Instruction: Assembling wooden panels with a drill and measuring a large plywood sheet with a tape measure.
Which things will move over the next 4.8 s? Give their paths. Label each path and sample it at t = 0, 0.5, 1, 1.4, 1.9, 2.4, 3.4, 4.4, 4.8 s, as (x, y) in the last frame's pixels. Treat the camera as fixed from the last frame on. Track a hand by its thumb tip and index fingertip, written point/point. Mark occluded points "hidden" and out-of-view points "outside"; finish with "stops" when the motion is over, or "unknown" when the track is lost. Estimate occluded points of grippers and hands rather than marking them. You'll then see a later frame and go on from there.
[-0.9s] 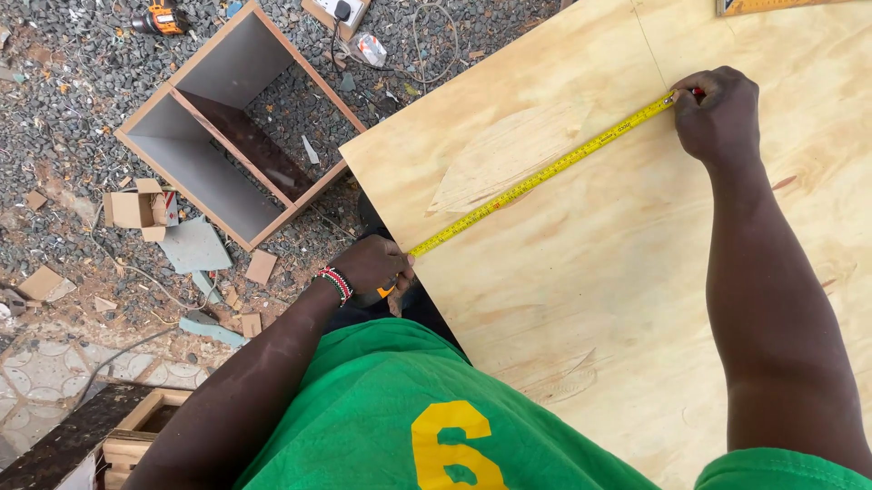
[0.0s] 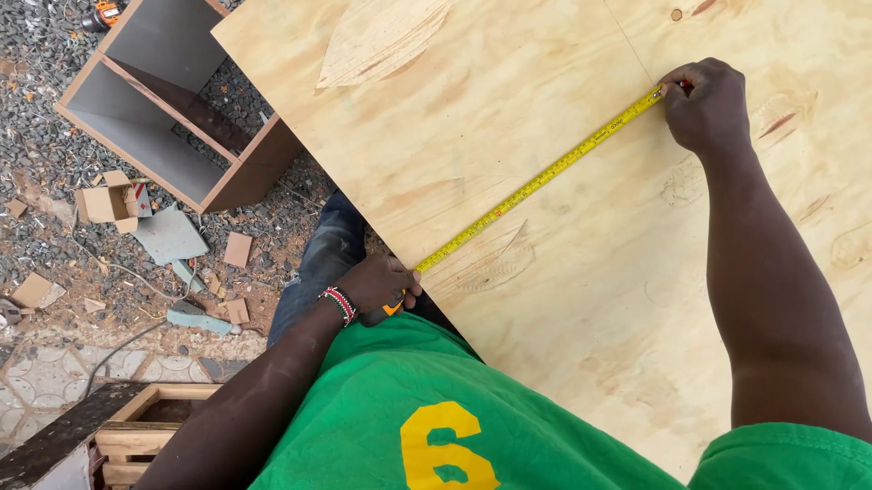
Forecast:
yellow tape measure with orange and black case: (526, 189) (560, 229) (571, 241) (516, 159) (506, 29) (527, 1) (542, 12) outside outside
red pencil: (684, 84) (709, 128) (730, 150) (712, 194) (627, 187) (621, 143) hidden (649, 134) (641, 115)
left hand: (421, 277)/(415, 296) (455, 321)/(450, 341) (455, 325)/(449, 347) (347, 139)/(333, 158) outside outside outside outside outside
right hand: (675, 88)/(659, 88) (696, 130)/(682, 128) (716, 150)/(703, 149) (698, 192)/(687, 187) (615, 178)/(615, 171) (611, 136)/(612, 131) (628, 153)/(624, 154) (642, 126)/(639, 123) (632, 111)/(626, 105)

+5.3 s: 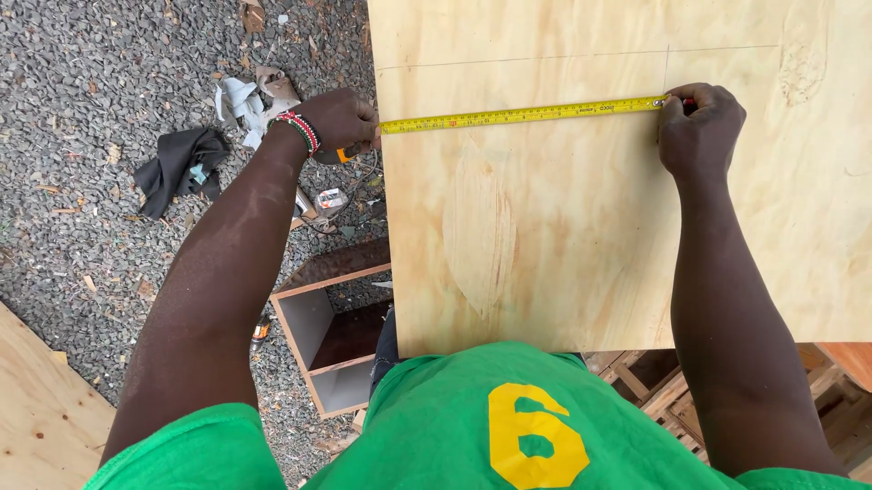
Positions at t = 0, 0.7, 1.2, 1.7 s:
yellow tape measure with orange and black case: (510, 116) (517, 201) (513, 254) (508, 298)
red pencil: (688, 102) (678, 199) (657, 253) (642, 298)
left hand: (377, 131)/(374, 151) (389, 213)/(386, 228) (393, 264)/(387, 276) (393, 305)/(389, 323)
right hand: (679, 104)/(664, 101) (666, 200)/(654, 197) (649, 251)/(642, 243) (633, 292)/(631, 287)

